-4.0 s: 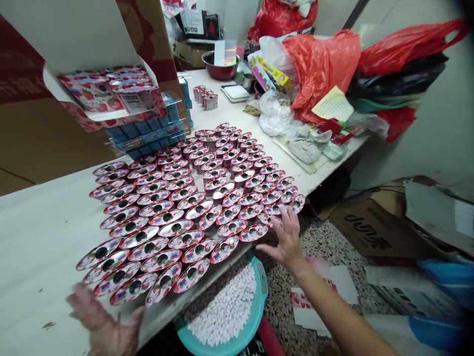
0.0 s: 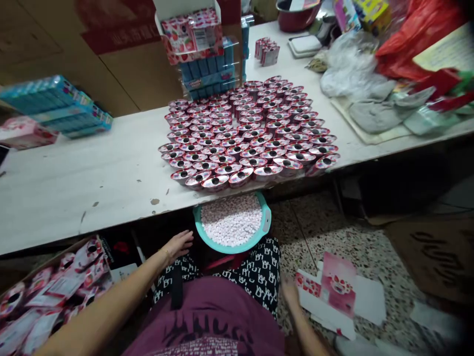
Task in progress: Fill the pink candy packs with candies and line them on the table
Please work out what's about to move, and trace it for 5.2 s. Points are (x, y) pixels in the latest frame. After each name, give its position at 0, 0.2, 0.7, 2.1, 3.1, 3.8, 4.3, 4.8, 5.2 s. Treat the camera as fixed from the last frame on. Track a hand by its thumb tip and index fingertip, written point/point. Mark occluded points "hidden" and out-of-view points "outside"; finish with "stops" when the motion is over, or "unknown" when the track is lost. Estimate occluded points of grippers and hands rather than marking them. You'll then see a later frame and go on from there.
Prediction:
teal basin of candies: (232, 220) (231, 225) (228, 235) stops
narrow metal scoop: hidden hidden hidden (220, 239) hidden (229, 225) (225, 228) (248, 233) (230, 227)
pink candy pack: hidden hidden hidden hidden hidden (194, 238) (211, 229) (206, 226) (201, 226)
left hand: (195, 230)/(192, 230) (206, 228)/(205, 226) (211, 257)/(209, 253) (207, 247)/(207, 234) (82, 256)/(73, 251) (198, 248)/(197, 234) (211, 236)/(215, 223) (207, 235)/(205, 222) (205, 236)/(202, 222)
right hand: (282, 264)/(279, 262) (266, 234)/(264, 230) (256, 235)/(251, 234) (234, 238)/(235, 231) unknown

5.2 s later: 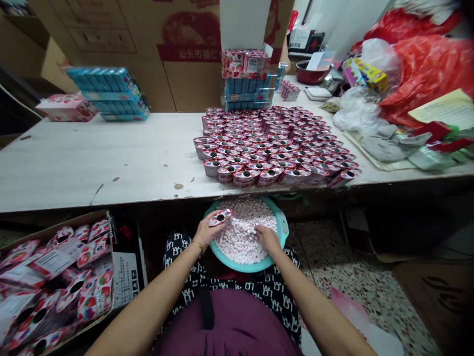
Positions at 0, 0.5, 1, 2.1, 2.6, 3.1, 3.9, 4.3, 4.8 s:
narrow metal scoop: (246, 227) (248, 224) (246, 225) (268, 221) (257, 224) (248, 227) (247, 223) (245, 230) (251, 223)
pink candy pack: (219, 219) (229, 226) (225, 224) (201, 183) (199, 169) stops
pink candy pack: hidden hidden hidden hidden hidden (104, 230) (231, 224) (228, 225) (218, 221)
left hand: (227, 225)/(223, 213) (231, 232)/(235, 218) (228, 232)/(232, 218) (208, 190)/(202, 178) (82, 238)/(77, 225) (105, 238)/(95, 222) (233, 227)/(238, 218) (232, 232)/(228, 219) (220, 226)/(220, 215)
right hand: (256, 231)/(252, 232) (271, 227)/(263, 229) (265, 226)/(260, 228) (282, 229)/(276, 226) unknown

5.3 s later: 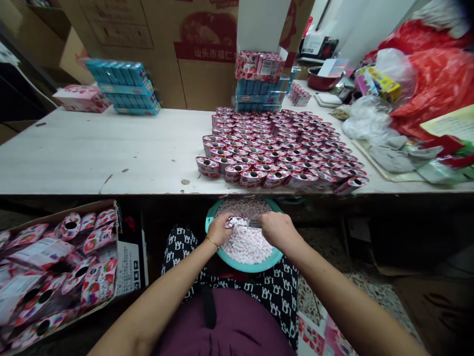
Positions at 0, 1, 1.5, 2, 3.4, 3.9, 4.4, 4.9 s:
narrow metal scoop: (248, 222) (254, 217) (264, 221) (247, 226) (252, 221) (248, 228) (251, 219) (251, 223)
pink candy pack: (230, 222) (225, 218) (207, 177) stops
pink candy pack: hidden hidden hidden hidden (236, 222) (233, 220) (226, 220) (231, 223)
left hand: (229, 228)/(235, 217) (225, 226)/(229, 213) (208, 183)/(198, 169) (114, 234)/(109, 223) (238, 229)/(241, 215) (237, 228)/(233, 215) (230, 228)/(231, 214) (232, 230)/(236, 216)
right hand: (266, 224)/(261, 226) (269, 222)/(261, 218) (281, 231)/(275, 225) (253, 233)/(249, 227) (268, 221)/(266, 222) (254, 233)/(249, 230) (270, 224)/(263, 222) (268, 224)/(264, 227)

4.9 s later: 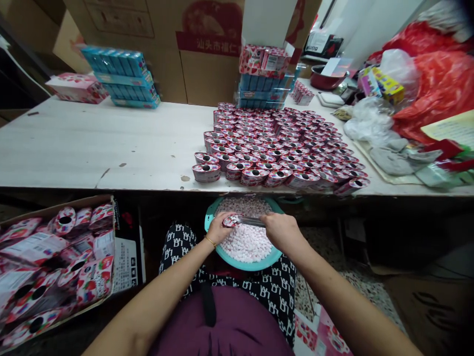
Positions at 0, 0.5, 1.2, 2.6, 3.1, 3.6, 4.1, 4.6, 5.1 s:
narrow metal scoop: (252, 222) (266, 220) (263, 225) (244, 227) (254, 219) (250, 213) (248, 226) (245, 215) (249, 215)
pink candy pack: (207, 159) (207, 159) (186, 145) (192, 133) stops
pink candy pack: (207, 172) (207, 172) (192, 154) (192, 140) stops
pink candy pack: (231, 221) (202, 182) (192, 165) (193, 151) stops
pink candy pack: hidden hidden hidden (83, 212) (226, 218) (233, 219) (216, 215) (223, 215) (226, 216)
left hand: (232, 227)/(236, 214) (208, 192)/(200, 178) (196, 172)/(198, 148) (61, 210)/(90, 198) (222, 215)/(227, 215) (228, 215)/(232, 214) (210, 214)/(216, 213) (219, 213)/(224, 212) (222, 215)/(228, 214)
right hand: (269, 223)/(264, 226) (283, 227)/(276, 223) (279, 229)/(271, 226) (254, 230)/(250, 230) (271, 225)/(263, 223) (262, 216)/(259, 222) (254, 231)/(248, 227) (263, 219)/(255, 217) (270, 219)/(265, 221)

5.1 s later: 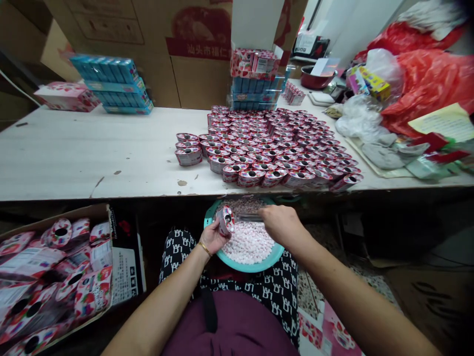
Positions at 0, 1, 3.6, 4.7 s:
narrow metal scoop: (248, 217) (253, 225) (246, 235) (259, 226)
pink candy pack: (225, 220) (223, 221) (189, 163) (189, 163)
pink candy pack: hidden hidden (177, 233) (232, 227)
left hand: (221, 218)/(227, 217) (217, 218)/(223, 217) (170, 237)/(164, 222) (234, 234)/(234, 222)
right hand: (269, 220)/(265, 222) (274, 229)/(262, 227) (255, 233)/(250, 231) (278, 227)/(273, 229)

